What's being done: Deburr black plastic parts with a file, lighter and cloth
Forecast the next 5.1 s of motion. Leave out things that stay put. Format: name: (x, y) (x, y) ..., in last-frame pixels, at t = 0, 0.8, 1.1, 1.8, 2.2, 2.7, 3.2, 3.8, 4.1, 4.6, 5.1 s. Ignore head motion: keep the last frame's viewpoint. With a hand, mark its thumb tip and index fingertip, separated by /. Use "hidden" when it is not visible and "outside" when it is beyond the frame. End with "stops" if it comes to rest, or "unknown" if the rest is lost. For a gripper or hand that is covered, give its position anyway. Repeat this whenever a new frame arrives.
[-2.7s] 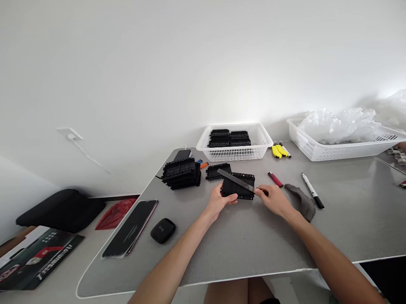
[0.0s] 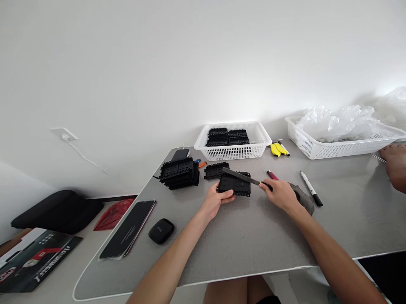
black plastic part: (235, 183) (235, 184) (232, 182) (233, 183) (233, 182) (232, 182) (231, 179) (245, 196) (246, 205) (234, 190) (231, 186)
metal file with black and yellow handle: (250, 180) (249, 180) (258, 175) (253, 177) (250, 178) (256, 176) (260, 172) (259, 172) (254, 176) (246, 179) (249, 180)
left hand: (235, 191)/(230, 184) (235, 191)/(230, 183) (234, 190)/(228, 183) (234, 190)/(229, 182) (234, 190)/(229, 181) (233, 189)/(228, 182) (232, 188)/(226, 179) (240, 196)/(238, 188) (245, 204)/(245, 196) (231, 189)/(228, 180) (227, 187)/(224, 179)
right hand: (261, 185)/(264, 190) (260, 184)/(262, 189) (264, 181)/(265, 186) (262, 182)/(263, 189) (259, 183)/(263, 193) (263, 180)/(266, 190) (266, 176)/(264, 185) (256, 186)/(257, 183) (255, 186)/(253, 187) (254, 186)/(255, 195) (255, 187)/(259, 196)

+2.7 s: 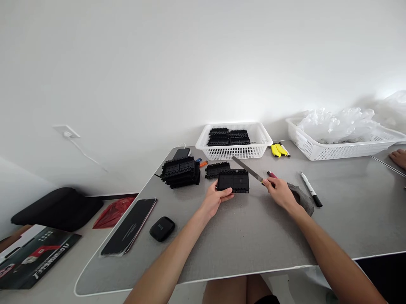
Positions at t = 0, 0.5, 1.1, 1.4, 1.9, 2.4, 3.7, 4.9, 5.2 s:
black plastic part: (233, 182) (232, 179) (245, 195) (246, 204) (235, 189) (232, 185) stops
metal file with black and yellow handle: (256, 176) (261, 172) (260, 172) (254, 176) (247, 179) (250, 179) (247, 181) (253, 178) (250, 179)
left hand: (233, 189)/(228, 182) (232, 187)/(227, 178) (241, 195)/(238, 187) (246, 203)/(245, 195) (231, 188)/(229, 179) (228, 186)/(225, 178) stops
right hand: (264, 180)/(266, 190) (266, 176)/(264, 185) (257, 186)/(257, 183) (255, 186)/(254, 187) (255, 186)/(255, 195) (255, 186)/(260, 196) (256, 186)/(261, 197) (260, 182)/(264, 193) (258, 183)/(262, 194)

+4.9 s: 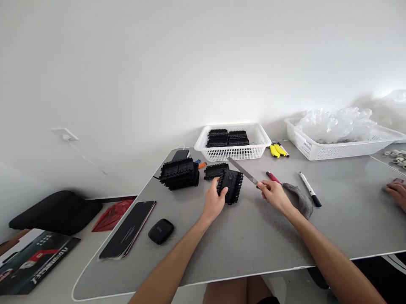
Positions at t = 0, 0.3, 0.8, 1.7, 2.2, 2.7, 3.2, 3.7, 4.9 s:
black plastic part: (230, 186) (231, 185) (230, 186) (233, 185) (236, 183) (241, 186) (240, 181) (230, 174) (224, 173)
metal file with black and yellow handle: (252, 179) (248, 179) (250, 179) (250, 180) (257, 177) (266, 173) (264, 172) (243, 184) (245, 185)
left hand: (226, 186)/(223, 178) (225, 186)/(222, 178) (226, 186)/(222, 178) (230, 189)/(232, 178) (233, 190)/(228, 185) (229, 183)/(236, 188) (234, 187)/(234, 178) (223, 181)/(223, 173) (219, 180)/(219, 174)
right hand: (259, 183)/(263, 193) (257, 184)/(261, 194) (257, 183)/(261, 193) (250, 188)/(251, 192) (255, 182)/(255, 186) (258, 182)/(261, 180) (258, 181)/(260, 182) (253, 190)/(256, 199) (254, 190)/(260, 199)

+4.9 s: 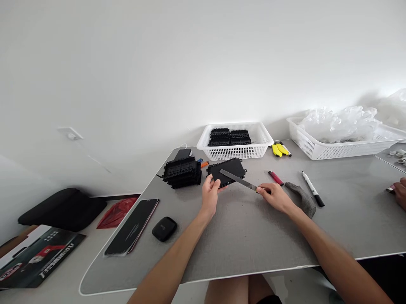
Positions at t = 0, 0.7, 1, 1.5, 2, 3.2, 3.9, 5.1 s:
black plastic part: (227, 172) (225, 175) (224, 176) (224, 177) (217, 173) (224, 182) (225, 181) (236, 183)
metal file with black and yellow handle: (247, 184) (251, 179) (247, 182) (247, 182) (251, 181) (244, 188) (244, 188) (258, 172)
left hand: (222, 179)/(221, 173) (215, 177)/(215, 178) (215, 177)/(214, 178) (213, 177)/(213, 178) (207, 175)/(207, 176) (210, 175)/(212, 179) (210, 176)/(212, 178) (225, 182)/(223, 179)
right hand: (257, 189)/(263, 198) (259, 185)/(263, 195) (258, 188)/(261, 197) (259, 188)/(262, 196) (261, 186)/(265, 195) (257, 192)/(265, 201) (257, 192)/(266, 201) (254, 189)/(259, 189)

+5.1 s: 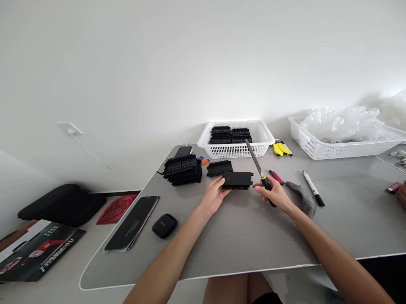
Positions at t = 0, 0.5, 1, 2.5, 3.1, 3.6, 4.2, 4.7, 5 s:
black plastic part: (237, 181) (245, 186) (254, 199) (245, 188) (242, 191) (230, 185) stops
metal file with black and yellow handle: (259, 171) (264, 167) (264, 165) (265, 167) (253, 173) (252, 181) (250, 188) stops
left hand: (226, 180)/(224, 177) (236, 187)/(231, 183) (243, 195)/(242, 183) (245, 199)/(237, 179) (235, 184)/(230, 187) (221, 183)/(219, 182) stops
right hand: (255, 188)/(260, 188) (259, 184)/(264, 184) (262, 181)/(259, 178) (257, 186)/(261, 183) (251, 196)/(255, 192) (262, 186)/(266, 196) (262, 191)/(269, 200) stops

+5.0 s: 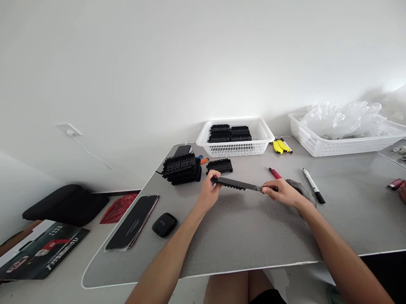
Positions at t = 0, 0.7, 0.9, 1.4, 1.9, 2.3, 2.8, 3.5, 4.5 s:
black plastic part: (229, 183) (228, 180) (233, 182) (241, 188) (242, 190) (244, 193) (244, 190) (242, 184) (242, 195)
metal file with black and yellow handle: (249, 187) (258, 174) (258, 170) (262, 170) (260, 171) (257, 172) stops
left hand: (221, 182)/(218, 181) (221, 175)/(216, 178) (226, 176)/(223, 176) (234, 184)/(236, 181) (236, 185)/(235, 176) (233, 181)/(235, 181) (235, 180)/(233, 180) (234, 182)/(229, 176) (236, 183)/(238, 181)
right hand: (263, 189)/(268, 198) (268, 178)/(267, 188) (259, 183)/(259, 185) (257, 185)/(259, 181) (257, 182)/(258, 183) (256, 182)/(257, 187) (258, 181)/(259, 185) (256, 184)/(260, 186) (254, 188)/(258, 186)

